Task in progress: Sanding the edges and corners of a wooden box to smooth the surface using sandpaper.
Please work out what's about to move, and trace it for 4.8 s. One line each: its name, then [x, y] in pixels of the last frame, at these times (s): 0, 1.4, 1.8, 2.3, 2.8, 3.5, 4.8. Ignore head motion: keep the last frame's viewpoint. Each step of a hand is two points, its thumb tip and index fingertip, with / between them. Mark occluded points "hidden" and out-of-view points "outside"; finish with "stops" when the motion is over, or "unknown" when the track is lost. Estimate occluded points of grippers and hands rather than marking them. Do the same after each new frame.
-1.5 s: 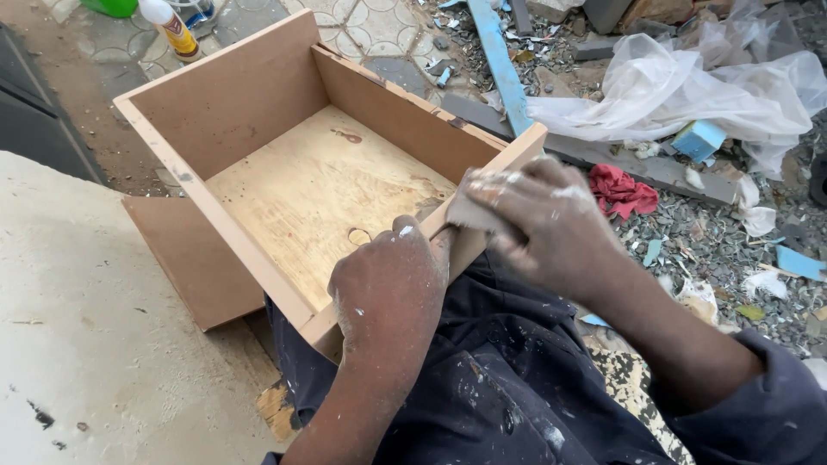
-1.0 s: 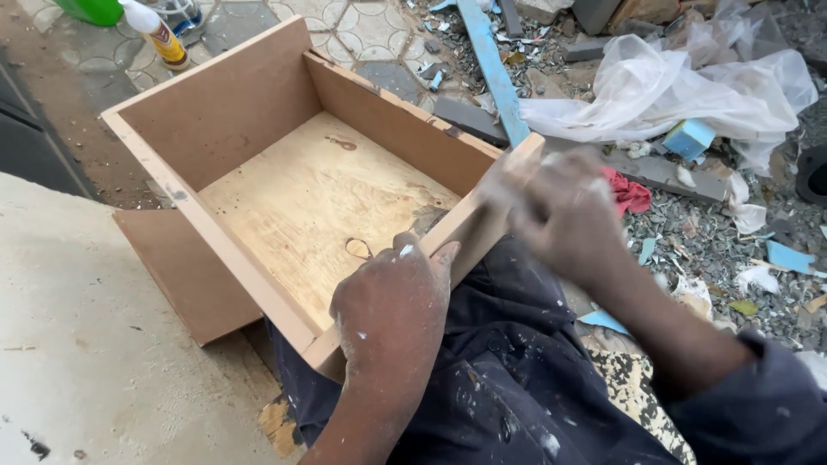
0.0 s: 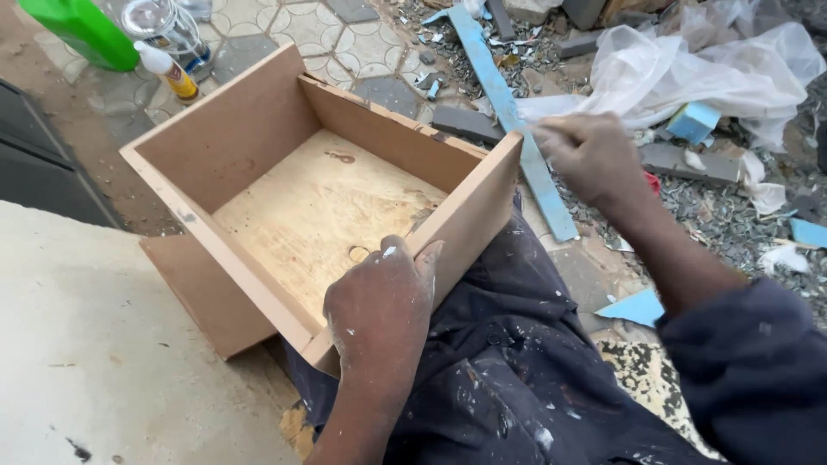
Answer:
open wooden box: [323, 207] [320, 213] [318, 217] [323, 226] [317, 244] [322, 241] [325, 225]
folded piece of sandpaper: [543, 137] [503, 174] [498, 176] [465, 201] [485, 165] [507, 216] [471, 239]
left hand: [431, 248]/[392, 277] [416, 257]/[393, 281] [417, 260]/[394, 285] [423, 265]/[395, 262] [353, 229]/[347, 221] [401, 269]/[400, 244] [394, 269]/[385, 228]
right hand: [546, 140]/[538, 129] [535, 161]/[503, 156] [538, 163]/[490, 159] [507, 197]/[459, 194] [504, 186]/[481, 150] [500, 211]/[517, 179] [453, 204]/[485, 181]

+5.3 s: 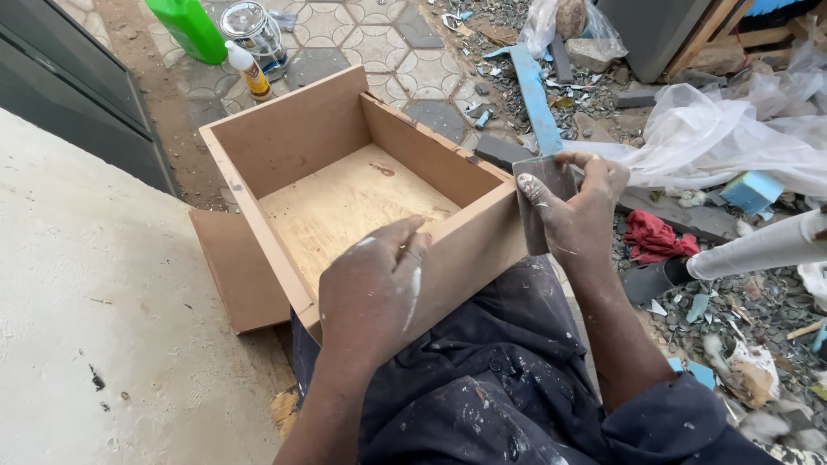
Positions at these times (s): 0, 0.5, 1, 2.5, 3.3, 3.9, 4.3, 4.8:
open wooden box: [362, 212] [353, 211] [349, 216] [352, 227] [359, 220] [385, 213] [386, 219] [379, 216]
folded piece of sandpaper: [543, 200] [429, 256] [400, 262] [389, 257] [387, 281] [401, 283] [590, 181] [561, 167]
left hand: [418, 238]/[415, 222] [413, 222]/[370, 208] [370, 190]/[381, 198] [261, 167]/[350, 173] [311, 173]/[353, 191] [356, 170]/[366, 202] [405, 216]/[400, 230] [394, 247]/[403, 237]
right hand: [521, 180]/[560, 157] [451, 280]/[426, 246] [405, 275]/[378, 252] [411, 266]/[374, 255] [386, 325]/[347, 277] [378, 311]/[356, 285] [588, 201]/[582, 162] [574, 193]/[549, 162]

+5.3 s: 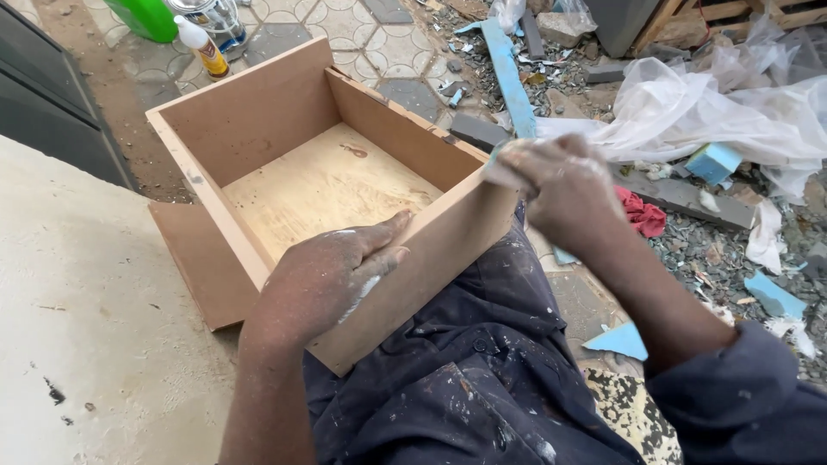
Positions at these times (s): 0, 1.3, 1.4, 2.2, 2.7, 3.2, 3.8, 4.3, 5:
folded piece of sandpaper: [507, 168] [534, 143] [539, 145] [461, 173] [540, 151] [454, 237] [452, 221] [453, 210] [445, 198]
left hand: [398, 259]/[393, 233] [390, 250]/[391, 236] [387, 252]/[390, 240] [341, 186]/[354, 214] [353, 200]/[358, 213] [379, 249]/[387, 223] [381, 248]/[384, 232] stops
right hand: [529, 178]/[507, 160] [562, 153]/[524, 142] [547, 162]/[526, 139] [512, 196]/[465, 169] [571, 182]/[543, 147] [427, 261]/[453, 206] [434, 240]/[444, 202] [432, 226]/[441, 186] [423, 218]/[431, 189]

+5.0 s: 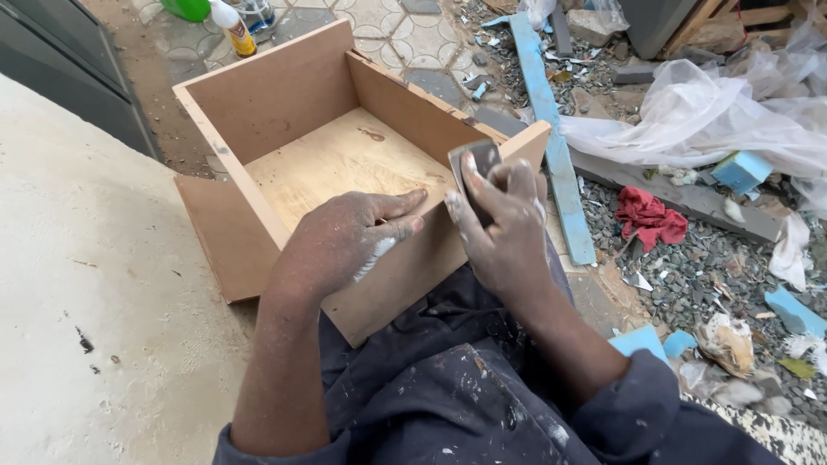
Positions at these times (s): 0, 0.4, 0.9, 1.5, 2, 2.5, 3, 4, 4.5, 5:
open wooden box: [357, 178] [357, 179] [366, 178] [365, 173] [359, 177] [362, 179] [362, 183] [327, 194] [326, 178] [327, 182]
folded piece of sandpaper: [476, 176] [486, 188] [504, 198] [493, 174] [566, 123] [474, 168] [416, 223] [388, 242] [381, 218] [366, 246]
left hand: [416, 218]/[417, 202] [416, 222]/[415, 205] [418, 230]/[420, 207] [422, 222]/[417, 205] [385, 201]/[401, 193] [370, 171]/[387, 173] [357, 152]/[371, 165] [253, 135]/[346, 140] [291, 157]/[298, 193] [261, 143]/[284, 191]
right hand: [453, 194]/[461, 166] [460, 213]/[474, 169] [473, 225]/[497, 172] [522, 195]/[493, 166] [590, 147]/[553, 117] [483, 219]/[461, 180] [438, 274]/[404, 235] [424, 257]/[373, 237] [392, 246]/[369, 199] [398, 276]/[353, 248]

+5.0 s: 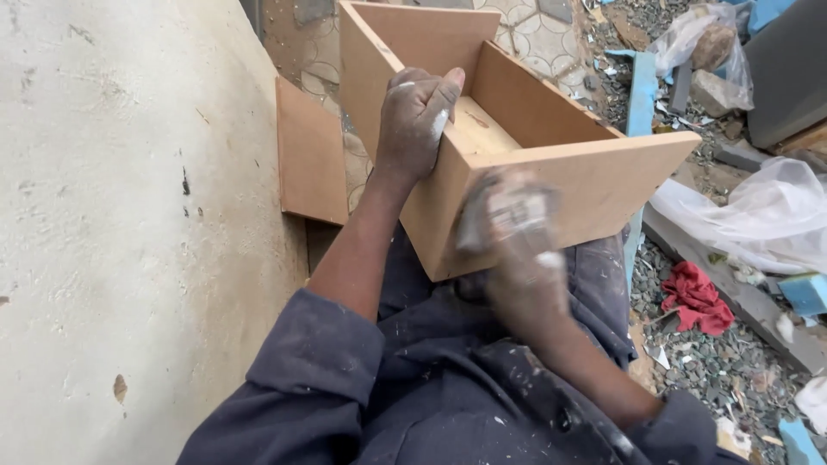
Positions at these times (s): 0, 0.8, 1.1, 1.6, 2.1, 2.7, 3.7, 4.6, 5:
open wooden box: [488, 139] [486, 137] [483, 136] [492, 135] [498, 134] [502, 133] [492, 134] [516, 140] [574, 145]
folded piece of sandpaper: [491, 213] [540, 179] [595, 155] [661, 143] [667, 149] [627, 161] [664, 160] [720, 209] [681, 290]
left hand: [454, 77]/[441, 131] [474, 106]/[448, 153] [499, 148]/[463, 184] [515, 220]/[521, 186] [514, 219]/[515, 187] [487, 156]/[498, 113] [576, 188]/[574, 179] [574, 215]/[554, 198] [618, 230]/[584, 206]
right hand: [504, 254]/[483, 209] [550, 192]/[531, 151] [601, 206]/[600, 159] [674, 164]/[652, 134] [700, 169]/[656, 137] [672, 177]/[610, 163] [683, 175]/[656, 154] [712, 245]/[724, 191] [656, 295]/[688, 262]

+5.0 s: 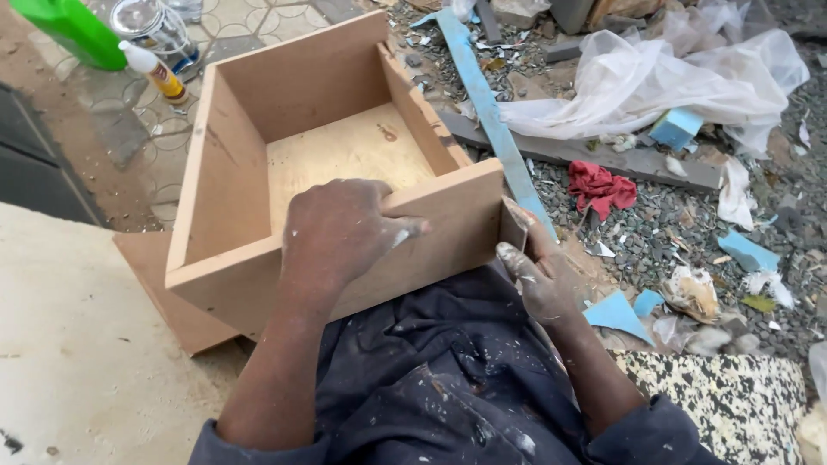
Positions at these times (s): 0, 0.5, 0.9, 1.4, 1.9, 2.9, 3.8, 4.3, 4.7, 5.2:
open wooden box: [333, 181] [313, 177] [299, 173] [301, 162] [294, 146] [292, 162] [287, 179] [292, 175] [296, 185] [298, 188]
folded piece of sandpaper: [513, 229] [484, 154] [472, 164] [468, 200] [473, 184] [476, 170] [481, 205] [478, 142] [480, 211] [504, 222]
left hand: [416, 227]/[387, 218] [407, 213]/[407, 212] [399, 204]/[398, 191] [399, 196]/[396, 174] [404, 189]/[397, 167] [416, 196]/[411, 184] [409, 192]/[404, 190] [405, 198]/[408, 186] [403, 194]/[408, 184] [406, 185]/[403, 173]
right hand: [497, 247]/[506, 201] [443, 168]/[493, 107] [449, 186]/[474, 129] [451, 209]/[456, 179] [468, 203]/[464, 187] [465, 206]/[478, 157] [473, 219]/[472, 209] [477, 168]/[467, 138] [458, 228]/[469, 199] [488, 224]/[497, 181]

